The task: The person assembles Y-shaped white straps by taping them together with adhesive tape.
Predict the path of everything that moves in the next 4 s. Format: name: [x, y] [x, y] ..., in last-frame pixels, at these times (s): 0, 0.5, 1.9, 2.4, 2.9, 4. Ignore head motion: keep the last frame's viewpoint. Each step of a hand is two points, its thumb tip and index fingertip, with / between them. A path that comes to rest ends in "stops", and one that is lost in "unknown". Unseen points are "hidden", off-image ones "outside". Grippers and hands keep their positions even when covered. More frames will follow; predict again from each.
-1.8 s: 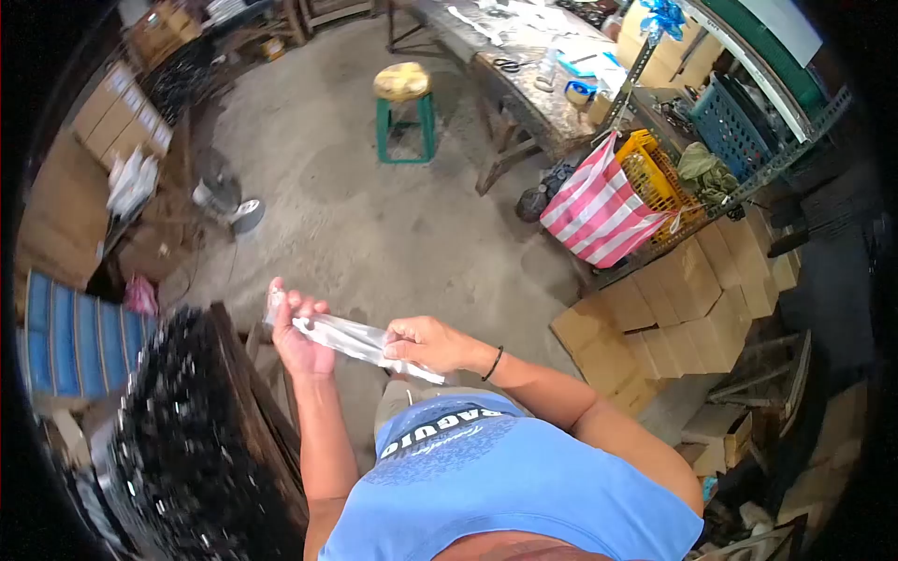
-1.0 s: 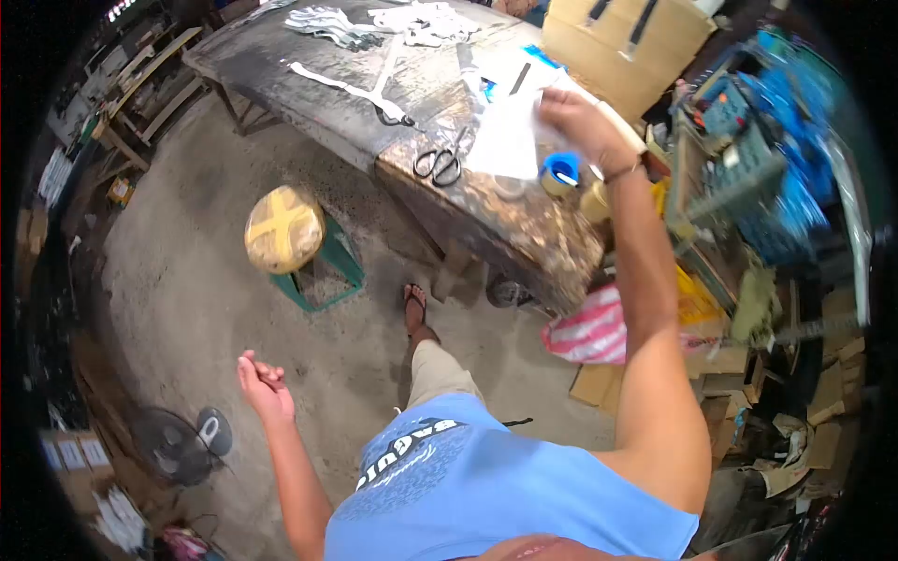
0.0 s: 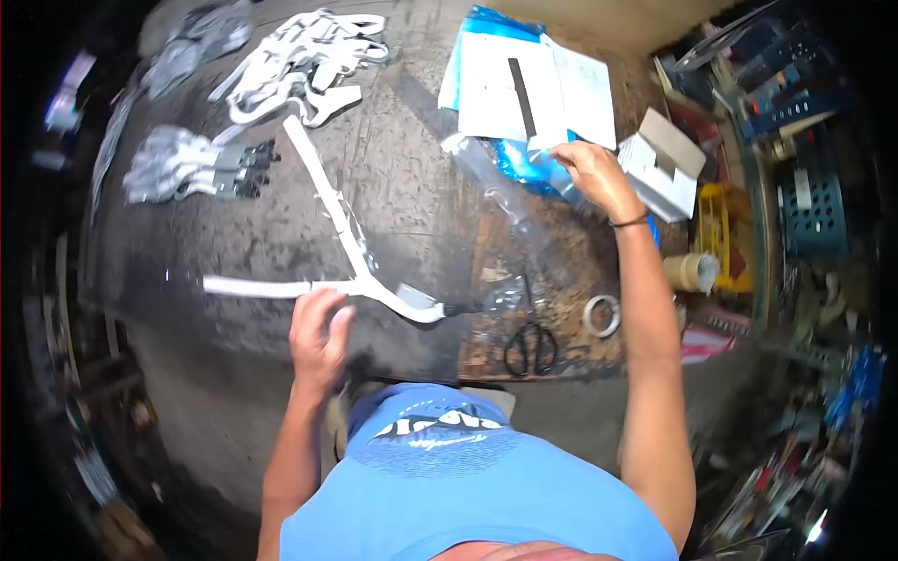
white Y-shaped strap with black clip: [363, 285] [363, 285] [363, 285] [363, 285] [367, 262] [337, 303]
single clear plastic sleeve: [561, 175] [381, 299] [393, 399] [392, 408] [420, 358] [368, 361]
left hand: [346, 313]/[342, 295] [348, 305]/[352, 301] [383, 383]/[391, 382] [393, 391]/[390, 386] [437, 310]/[432, 293] [385, 344]/[360, 325]
right hand: [562, 163]/[553, 157] [421, 307]/[421, 297] [401, 396]/[399, 399] [397, 398]/[399, 398] [433, 353]/[443, 352] [375, 344]/[373, 327]

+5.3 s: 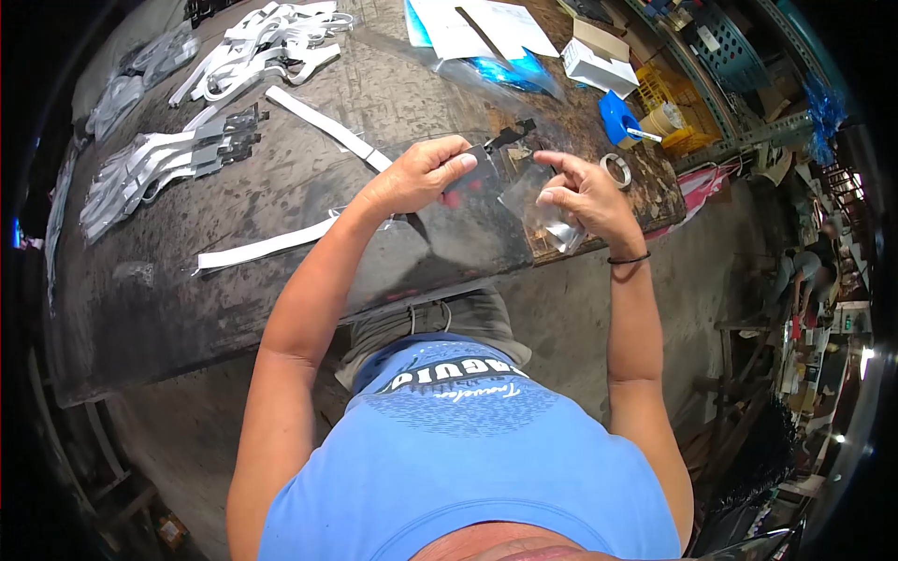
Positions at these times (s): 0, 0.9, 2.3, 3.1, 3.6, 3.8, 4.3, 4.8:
white Y-shaped strap with black clip: [400, 182] [411, 182] [398, 175] [396, 184] [382, 211] [379, 217] stops
single clear plastic sleeve: [544, 210] [559, 190] [549, 176] [524, 194] [495, 195] [502, 198] [517, 206] [515, 204]
left hand: [474, 159]/[473, 172] [475, 167]/[476, 168] [467, 165]/[468, 161] [475, 181]/[470, 174] [484, 180]/[480, 177] [483, 179]/[479, 176] [485, 174]/[476, 168] [492, 181]/[475, 165]
right hand: [541, 196]/[535, 158] [563, 183]/[565, 191] [557, 178]/[561, 173] [546, 184]/[549, 178] [517, 191]/[504, 170] [515, 201]/[505, 175] [521, 198]/[500, 177] [514, 192]/[497, 176]

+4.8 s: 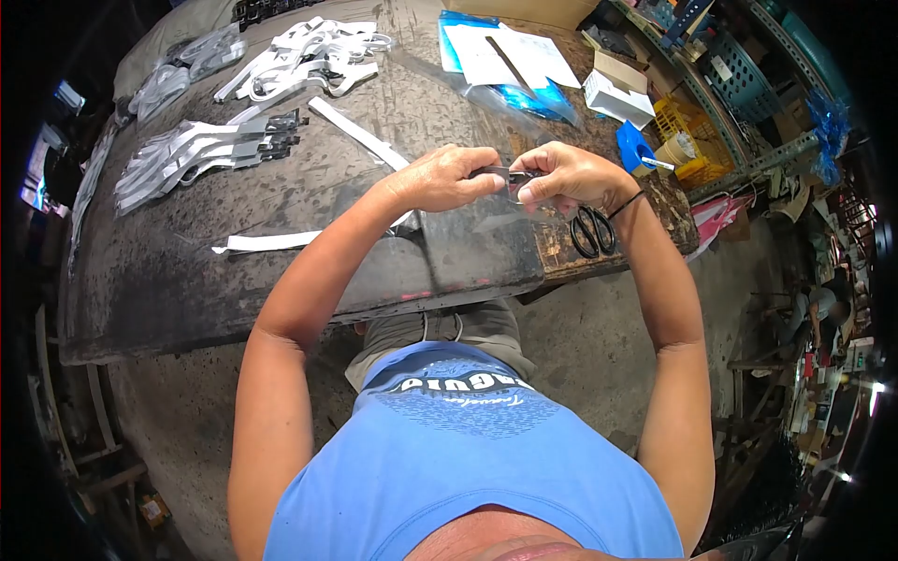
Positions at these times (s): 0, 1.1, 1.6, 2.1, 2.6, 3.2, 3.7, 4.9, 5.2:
white Y-shaped strap with black clip: [403, 217] [407, 207] stops
single clear plastic sleeve: [525, 210] [527, 207] [526, 207] [529, 211] [534, 196] [550, 192] [539, 194] [532, 184] [529, 177]
left hand: [504, 188]/[491, 175] [500, 186]/[504, 183] [498, 183]/[506, 174] [508, 174]/[498, 183] [505, 167]/[500, 175] [508, 168]/[503, 170] [506, 168]/[494, 179] [507, 170]/[490, 182] [508, 173]/[513, 163]
right hand: [522, 196]/[510, 186] [531, 188]/[518, 179] [510, 179]/[529, 173] [515, 177]/[522, 176] [534, 153]/[532, 161] [536, 172]/[528, 166] [526, 179]/[521, 160] [531, 153]/[527, 148] [522, 155]/[518, 142]

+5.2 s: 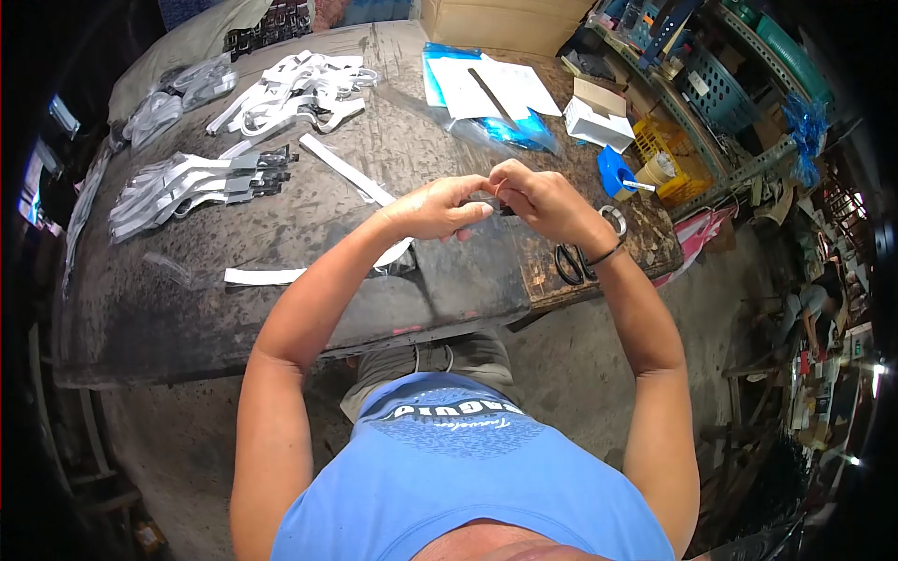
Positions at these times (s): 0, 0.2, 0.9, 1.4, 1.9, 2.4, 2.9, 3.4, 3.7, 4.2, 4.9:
white Y-shaped strap with black clip: [401, 245] [400, 246] [400, 247] [402, 246] [398, 249] [397, 253] [397, 250] [405, 246] [408, 244] [410, 248] [431, 240]
single clear plastic sleeve: [511, 213] [508, 210] [506, 202] [505, 192] [512, 169] [527, 160] [528, 168] [537, 167] [554, 183] [534, 195] [525, 230]
left hand: [491, 210]/[495, 199] [489, 208]/[497, 195] [486, 208]/[493, 198] [485, 202]/[492, 194] [461, 188]/[470, 180] [459, 188]/[468, 177] [463, 191]/[467, 180] [478, 192]/[472, 188] [479, 196]/[477, 198] [477, 210]/[487, 189] [486, 229]/[483, 233]
right hand: [503, 192]/[500, 180] [505, 187]/[500, 174] [505, 188]/[501, 171] [502, 186]/[503, 167] [493, 184]/[485, 188] [490, 188]/[486, 194] [479, 197]/[477, 202] [485, 196]/[480, 191] [505, 198]/[504, 192] [498, 208]/[495, 203] [479, 277]/[481, 275]

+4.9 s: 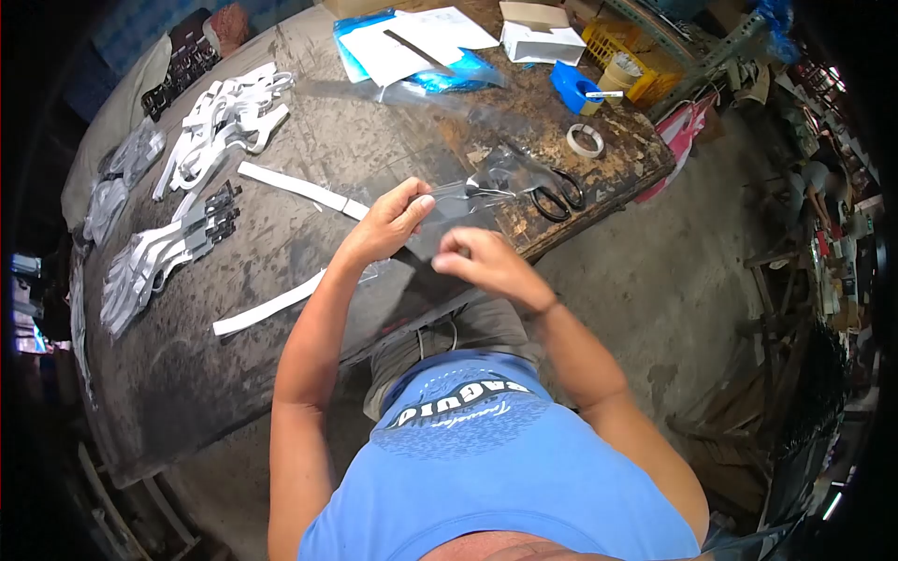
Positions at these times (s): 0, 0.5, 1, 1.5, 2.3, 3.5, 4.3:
white Y-shaped strap with black clip: [382, 231] [390, 247] [392, 244] [395, 241] [401, 237] stops
single clear plastic sleeve: [480, 185] [470, 236] [457, 242] [484, 237] [462, 242] [509, 248] [500, 240]
left hand: [435, 200]/[436, 203] [446, 230]/[446, 219] [430, 238]/[425, 238] [384, 252]/[368, 242] [397, 253]/[380, 239] [235, 310]/[227, 312] [245, 353]/[204, 342]
right hand: [444, 254]/[446, 250] [480, 242]/[484, 236] [464, 239]/[472, 232] [457, 232]/[465, 232] [421, 235]/[428, 239] [538, 239]/[541, 224] [493, 237]/[492, 210]

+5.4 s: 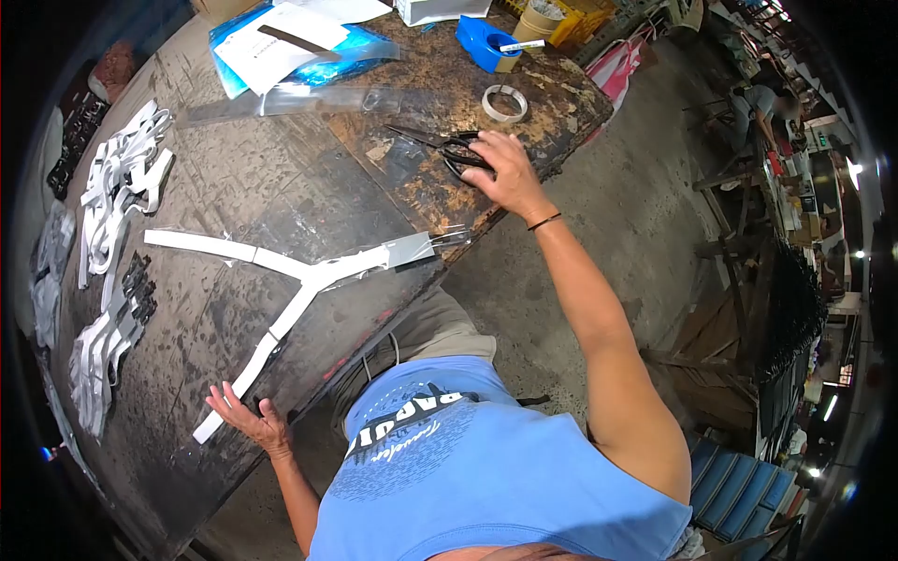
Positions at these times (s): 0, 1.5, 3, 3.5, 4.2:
black scissors: [460, 151] [466, 152] [466, 152] [452, 149] [493, 118]
left hand: [265, 398]/[222, 383] [549, 183]/[536, 185] [534, 181]/[540, 193] [528, 205]/[535, 206] [529, 191]/[534, 200]
right hand: [471, 169]/[476, 146] [581, 127]/[552, 126] [547, 144]/[538, 143] [478, 159]/[470, 142] [490, 139]/[485, 100]

